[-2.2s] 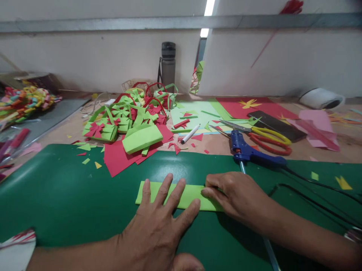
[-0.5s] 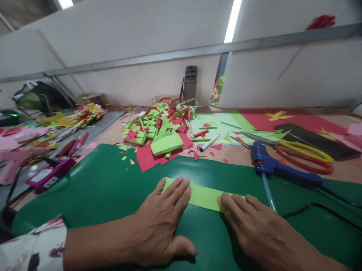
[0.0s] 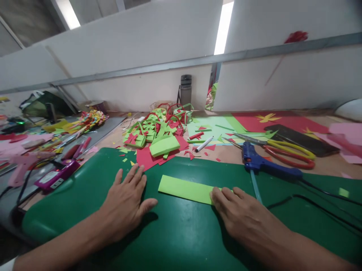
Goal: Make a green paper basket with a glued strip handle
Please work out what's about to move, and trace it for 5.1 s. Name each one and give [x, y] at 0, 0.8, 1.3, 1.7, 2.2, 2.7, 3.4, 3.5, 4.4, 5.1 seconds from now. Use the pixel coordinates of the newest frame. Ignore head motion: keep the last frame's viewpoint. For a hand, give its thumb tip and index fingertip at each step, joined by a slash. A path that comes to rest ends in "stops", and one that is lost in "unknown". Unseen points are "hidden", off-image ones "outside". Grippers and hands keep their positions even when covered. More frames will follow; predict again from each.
folded green paper strip: [198, 193] [194, 190] [187, 189] [185, 188] [191, 186] [189, 187] [195, 187] [196, 187] [205, 187] [203, 187]
left hand: [159, 204]/[150, 177] [206, 252]/[207, 196] [209, 262]/[206, 195] [205, 252]/[198, 194] [211, 235]/[206, 189] [204, 252]/[198, 193] [200, 249]/[196, 193] [199, 247]/[197, 194] [202, 180]/[195, 189] [197, 195]/[183, 195]
right hand: [227, 204]/[218, 206] [234, 180]/[221, 177] [209, 252]/[202, 197] [230, 223]/[222, 193] [216, 186]/[214, 189] [198, 195]/[209, 195] [239, 194]/[250, 195] [242, 194]/[251, 195] [219, 205]/[215, 206] [219, 203]/[220, 209]

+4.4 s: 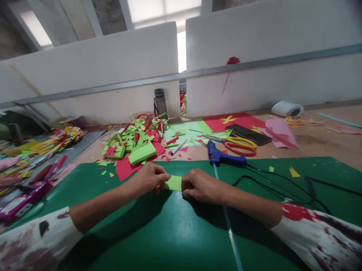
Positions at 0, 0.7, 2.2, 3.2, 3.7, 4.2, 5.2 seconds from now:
folded green paper strip: [174, 183] [172, 183] [181, 185] [179, 184] [179, 184] [159, 183] [163, 180]
thin craft knife: [204, 144] [204, 144] [204, 144] [200, 131] [198, 125] [201, 151] [207, 158]
left hand: [171, 177]/[168, 186] [170, 191]/[157, 194] [180, 212]/[182, 181] [186, 209]/[187, 181] [186, 209]/[185, 181] [169, 197]/[167, 181] [164, 186]/[170, 176]
right hand: [186, 196]/[184, 197] [187, 194]/[188, 199] [193, 202]/[200, 191] [193, 141]/[193, 135] [194, 121]/[196, 116] [195, 153]/[189, 150] [206, 160]/[203, 160]

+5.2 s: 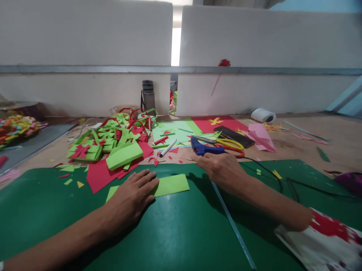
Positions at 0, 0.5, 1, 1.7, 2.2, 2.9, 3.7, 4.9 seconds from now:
folded green paper strip: [152, 188] [152, 187] [153, 186] [153, 186] [149, 187] [149, 187] hidden [155, 200]
thin craft knife: [199, 160] [205, 170] [207, 174] [207, 183] [202, 185] [203, 187] [201, 188] hidden
left hand: [152, 195]/[159, 182] [148, 196]/[160, 181] [151, 200]/[162, 181] [154, 198]/[164, 182] [175, 205]/[188, 183] [174, 203]/[188, 183] unknown
right hand: [200, 163]/[195, 162] [213, 173]/[206, 175] [213, 179]/[211, 184] [210, 184]/[212, 193] [209, 185]/[207, 192] [211, 188]/[208, 195] [206, 189]/[202, 196] unknown

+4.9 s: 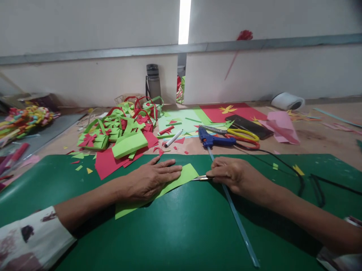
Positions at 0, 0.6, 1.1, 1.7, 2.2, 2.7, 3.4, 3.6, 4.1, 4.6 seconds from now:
thin craft knife: hidden [202, 180] [193, 184] [178, 192] [172, 193] [172, 192] [163, 199] [157, 202] [137, 216] [149, 192]

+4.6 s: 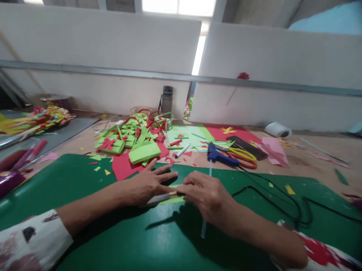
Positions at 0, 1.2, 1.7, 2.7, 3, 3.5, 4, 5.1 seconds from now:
folded green paper strip: [171, 194] [181, 186] [184, 185] [177, 186] [173, 195] [177, 197] [177, 196] [174, 194]
flat green paper strip: hidden hidden hidden [176, 170] [165, 164] [183, 167] stops
thin craft knife: [171, 194] [181, 158] stops
left hand: [166, 195]/[178, 193] [170, 190]/[172, 186] [170, 190]/[175, 181] [161, 173]/[171, 167] [152, 164]/[164, 158] [166, 201]/[165, 203] [167, 199]/[167, 205] [168, 193]/[164, 205]
right hand: [185, 190]/[178, 194] [211, 178]/[215, 184] [205, 194]/[204, 183] [198, 207]/[195, 207] [192, 207]/[188, 191] [202, 203]/[201, 186] [207, 195]/[206, 207] [200, 196]/[203, 205]

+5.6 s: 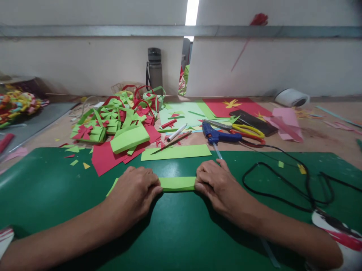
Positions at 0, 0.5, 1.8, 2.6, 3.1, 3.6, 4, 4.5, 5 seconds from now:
folded green paper strip: [166, 184] [166, 184] [165, 183] [165, 183] [165, 182] [166, 183] [164, 184] [178, 189] [164, 192]
left hand: [160, 185]/[157, 193] [159, 183]/[154, 190] [159, 181]/[151, 189] [158, 179]/[155, 185] [161, 190]/[174, 188] [160, 189]/[174, 188] [165, 191]/[178, 190] [177, 192]/[184, 193] [151, 195]/[146, 202]
right hand: [197, 183]/[203, 193] [197, 181]/[204, 191] [197, 180]/[201, 188] [195, 178]/[199, 185] [191, 193]/[179, 188] [210, 194]/[198, 190] [232, 181]/[212, 178] [199, 192]/[193, 195] [191, 191]/[194, 196]

